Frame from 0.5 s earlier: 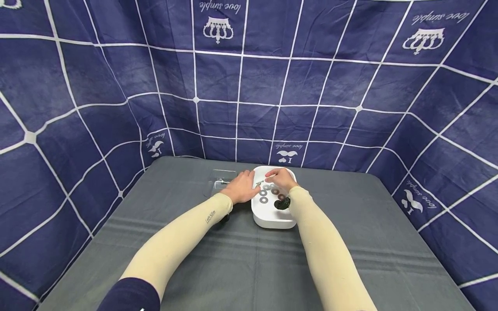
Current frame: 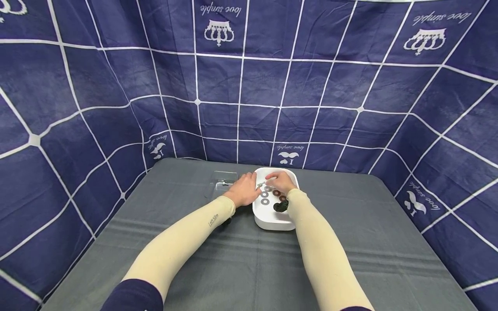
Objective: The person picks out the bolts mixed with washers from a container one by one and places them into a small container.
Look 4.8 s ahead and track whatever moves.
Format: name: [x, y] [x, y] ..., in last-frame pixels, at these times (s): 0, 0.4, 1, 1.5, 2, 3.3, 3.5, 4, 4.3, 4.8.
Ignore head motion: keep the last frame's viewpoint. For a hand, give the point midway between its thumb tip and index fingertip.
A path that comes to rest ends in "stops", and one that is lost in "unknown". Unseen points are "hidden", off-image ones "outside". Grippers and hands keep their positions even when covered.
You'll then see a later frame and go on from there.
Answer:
small silver bolt: [260, 185] [260, 185] [260, 185] [261, 185] [261, 185] [264, 182] [264, 182] [265, 176] [264, 175] [259, 173]
left hand: [255, 182] [254, 183] [254, 183] [253, 182] [254, 182] [253, 183] [253, 183] [254, 181] [249, 181] [238, 180]

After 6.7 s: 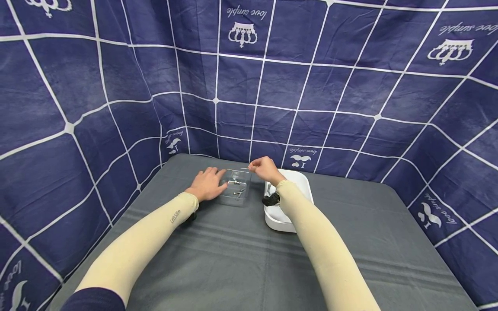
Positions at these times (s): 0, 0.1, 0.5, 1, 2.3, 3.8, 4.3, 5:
small silver bolt: [244, 168] [243, 168] [240, 169] [237, 171] [235, 184] [240, 186] [240, 186] hidden
left hand: [222, 178] [223, 178] [224, 179] [223, 179] [223, 179] [225, 177] [230, 176] [246, 176]
right hand: [246, 170] [245, 169] [241, 169] [238, 171] [233, 178] [261, 175] [270, 178] [279, 180]

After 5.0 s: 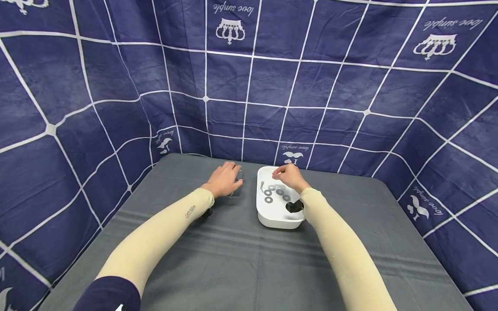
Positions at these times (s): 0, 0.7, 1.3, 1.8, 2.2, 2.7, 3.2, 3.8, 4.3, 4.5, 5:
left hand: [238, 174] [253, 176] [261, 180] stops
right hand: [271, 177] [275, 179] [274, 179] [270, 180] [265, 183] stops

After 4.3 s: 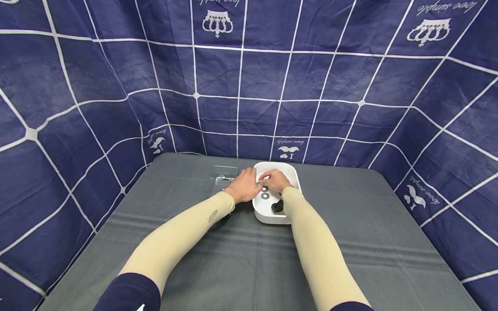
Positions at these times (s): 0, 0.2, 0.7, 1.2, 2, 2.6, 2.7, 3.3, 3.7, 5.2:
small silver bolt: [260, 181] [261, 182] [260, 181] [263, 181] [260, 172] [255, 166] [253, 166] [246, 165] [239, 167] [222, 170]
left hand: [254, 180] [255, 180] [254, 180] [254, 180] [253, 178] [244, 173] [241, 172] [227, 170] [217, 172] [208, 176]
right hand: [257, 183] [258, 183] [259, 183] [263, 182] [260, 174] [255, 169] [254, 168] [246, 167] [240, 167] [222, 170]

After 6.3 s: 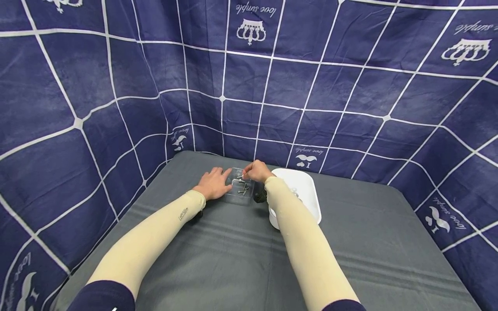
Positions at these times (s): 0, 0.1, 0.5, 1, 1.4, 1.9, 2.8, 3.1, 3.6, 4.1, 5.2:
left hand: [227, 178] [227, 178] [227, 178] [227, 178] [227, 178] [227, 177] [235, 175] [242, 174] [252, 174] [259, 175] [274, 180]
right hand: [240, 177] [239, 177] [239, 176] [243, 174] [249, 174] [259, 174] [271, 177] [275, 178] [282, 181] [286, 183] [286, 187]

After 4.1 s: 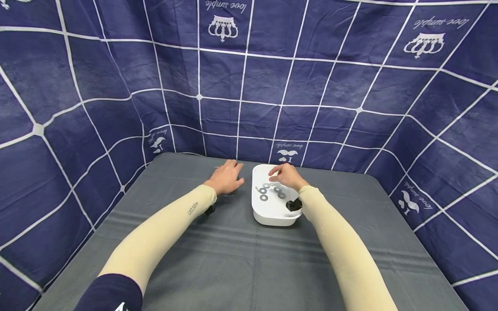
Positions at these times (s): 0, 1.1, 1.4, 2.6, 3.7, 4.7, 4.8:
left hand: [240, 172] [255, 177] stops
right hand: [267, 179] [267, 182] [265, 184] [256, 191] [258, 191] [261, 189] [263, 188]

